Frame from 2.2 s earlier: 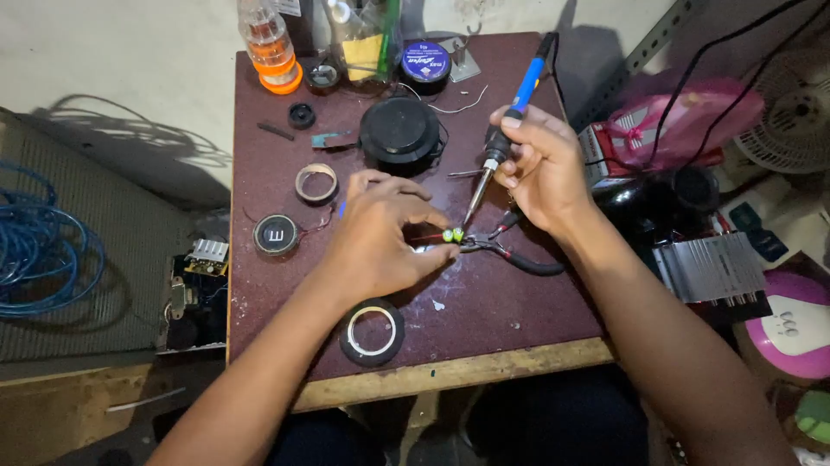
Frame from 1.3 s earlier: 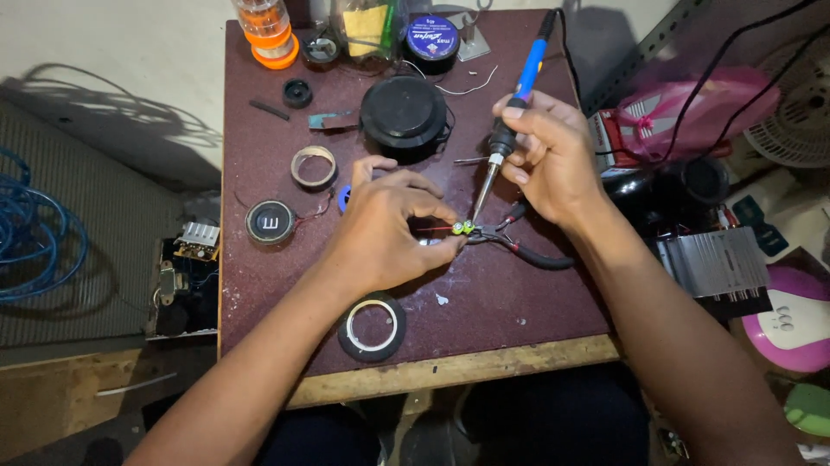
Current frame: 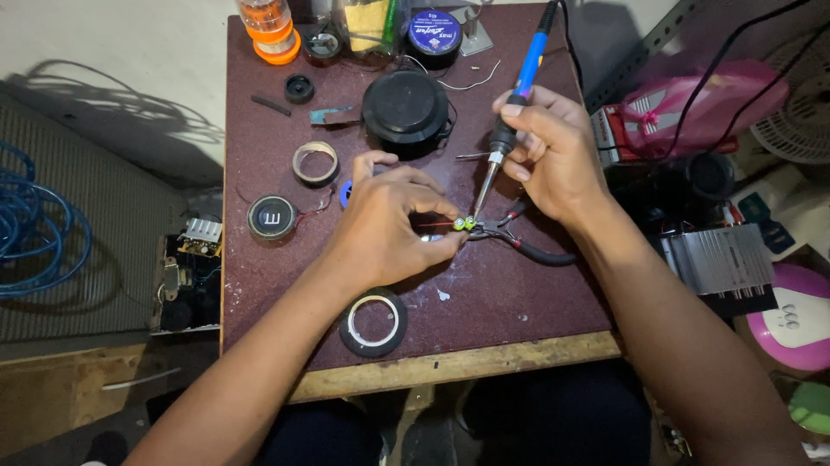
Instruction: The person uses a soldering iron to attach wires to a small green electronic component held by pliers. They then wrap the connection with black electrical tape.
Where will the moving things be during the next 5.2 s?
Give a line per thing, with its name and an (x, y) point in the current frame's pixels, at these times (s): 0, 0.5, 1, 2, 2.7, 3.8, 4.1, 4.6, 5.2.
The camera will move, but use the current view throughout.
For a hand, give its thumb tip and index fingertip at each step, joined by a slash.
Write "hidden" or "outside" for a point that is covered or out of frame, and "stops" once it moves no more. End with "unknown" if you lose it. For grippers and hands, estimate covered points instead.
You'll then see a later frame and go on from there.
blue and black soldering iron: (512, 110) (512, 110) (513, 109) (525, 105) (520, 109) (544, 99) (545, 98) (560, 61) (531, 42)
left hand: (450, 233)/(453, 220) (462, 239)/(459, 217) (462, 240)/(459, 219) (455, 237)/(460, 215) (456, 232)/(455, 216) (459, 230)/(474, 201) (466, 230)/(468, 183) (459, 228)/(466, 217) (460, 236)/(470, 200)
right hand: (504, 112)/(493, 104) (507, 116)/(500, 107) (509, 111)/(501, 105) (525, 95)/(511, 91) (515, 102)/(505, 97) (550, 89)/(532, 82) (552, 89)/(531, 87) (578, 44)/(563, 54) (544, 28)/(533, 41)

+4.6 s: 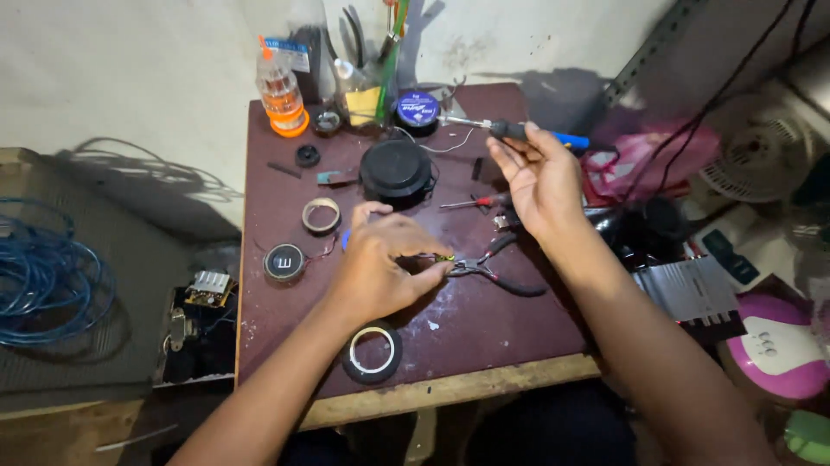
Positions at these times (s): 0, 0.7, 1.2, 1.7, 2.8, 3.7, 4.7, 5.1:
blue and black soldering iron: (516, 132) (498, 115) (489, 119) (489, 122) (489, 131) stops
small green component with wires: (445, 258) (443, 262) (444, 266) (445, 266) (498, 283) (484, 300) (476, 304) (474, 302)
left hand: (442, 265)/(446, 255) (443, 271)/(448, 242) (441, 279)/(448, 243) (440, 279)/(448, 249) (495, 291)/(496, 284) (489, 311)/(474, 302) (463, 304)/(476, 328) (462, 303)/(472, 326)
right hand: (527, 120)/(517, 127) (506, 105)/(499, 114) (465, 122)/(501, 122) (510, 114)/(498, 125) (481, 279)/(494, 258) (484, 300)/(493, 283) (481, 302)/(488, 293) (480, 303)/(484, 293)

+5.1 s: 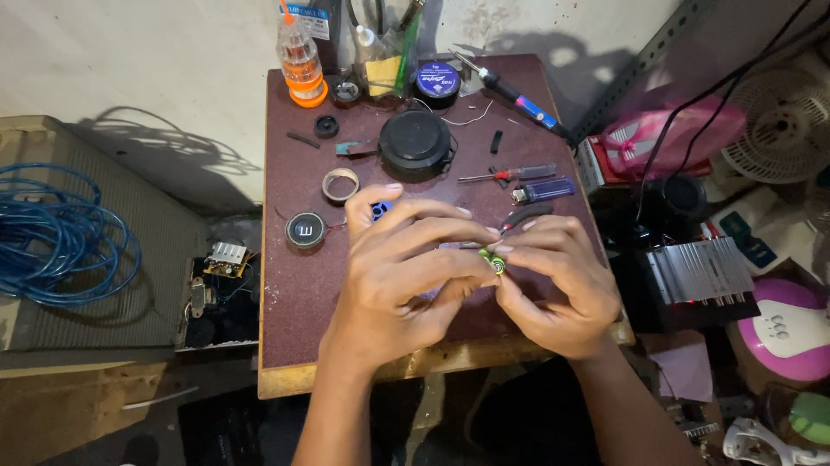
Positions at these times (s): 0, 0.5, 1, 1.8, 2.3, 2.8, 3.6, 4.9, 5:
blue and black soldering iron: (511, 96) (511, 96) (511, 96) (511, 96) (511, 96) (511, 96) (527, 69) (521, 190) (519, 191)
small green component with wires: (493, 260) (497, 264) (489, 268) (488, 269) (483, 265) (456, 233) (433, 220) (409, 195) (408, 196)
left hand: (483, 258)/(493, 280) (498, 269)/(496, 270) (502, 275)/(496, 261) (491, 270)/(493, 262) (488, 268)/(490, 257) (467, 245)/(465, 231) (438, 226)/(440, 216) (409, 201)/(405, 197) (409, 201)/(403, 197)
right hand: (497, 264)/(503, 253) (495, 267)/(505, 254) (494, 270)/(505, 255) (505, 261)/(505, 262) (496, 268)/(503, 263) (526, 207)/(520, 192) (522, 84)/(529, 69) (512, 196)/(516, 176) (510, 196)/(514, 176)

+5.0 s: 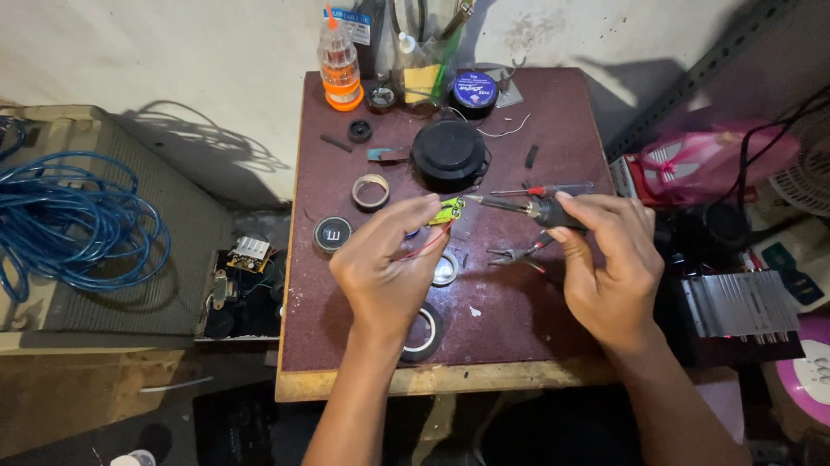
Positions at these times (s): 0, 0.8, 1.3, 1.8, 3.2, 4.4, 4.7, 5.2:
blue and black soldering iron: (565, 214) (591, 92) (544, 95) (556, 108) stops
small green component with wires: (447, 211) (456, 224) (452, 227) (487, 249) (500, 249) stops
pliers with black and red handles: (528, 255) (528, 255) (528, 255) (528, 255) (544, 263) (540, 259) (538, 259) (533, 259)
left hand: (447, 216)/(443, 212) (464, 239)/(451, 217) (463, 242)/(452, 219) (482, 265)/(485, 252) (493, 263)/(504, 254) (495, 261)/(503, 247) (496, 259)/(505, 233) (490, 258)/(503, 225)
right hand: (553, 217)/(560, 197) (577, 101)/(589, 84) (539, 99)/(548, 85) (574, 204)/(573, 196) (552, 288)/(539, 261) (557, 291)/(551, 235) stops

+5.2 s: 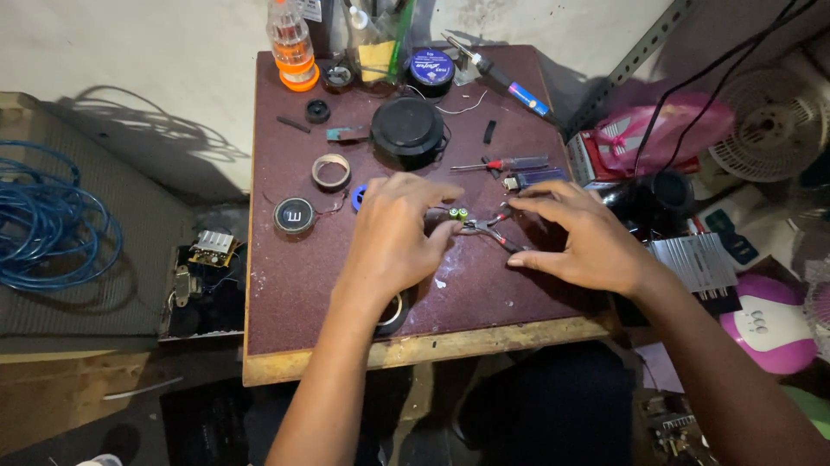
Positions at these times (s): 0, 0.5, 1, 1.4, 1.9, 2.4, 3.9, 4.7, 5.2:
blue and black soldering iron: (503, 82) (503, 82) (501, 84) (522, 61) (535, 174) (542, 203) (504, 121) (491, 125) (490, 125)
left hand: (448, 229)/(458, 196) (456, 226)/(467, 195) (442, 236)/(444, 181) (406, 206)/(410, 161) (549, 208)/(532, 202) (555, 220)/(535, 203) (455, 236)/(449, 211) (455, 228)/(451, 210) (455, 228)/(452, 211)
right hand: (517, 263)/(507, 205) (516, 259)/(508, 209) (498, 112)/(508, 85) (508, 71)/(514, 57) (550, 185)/(549, 151) (582, 247)/(547, 240) (505, 89)/(496, 109) (486, 98)/(484, 116) (484, 100)/(483, 117)

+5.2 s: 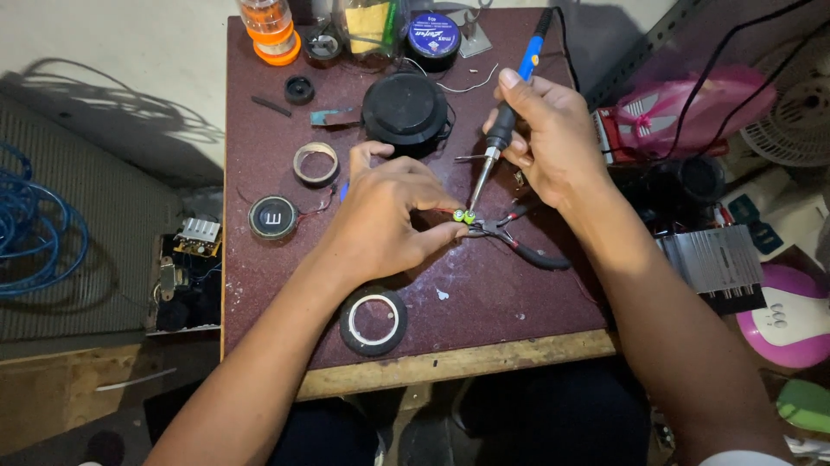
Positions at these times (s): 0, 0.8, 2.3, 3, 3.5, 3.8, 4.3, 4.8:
right hand: (502, 78)/(499, 98) (504, 79)/(502, 99) (507, 72)/(505, 94) (503, 73)/(504, 96) (515, 67)/(514, 90) (506, 71)/(506, 95) (517, 65)/(517, 91) (506, 70)/(508, 96)

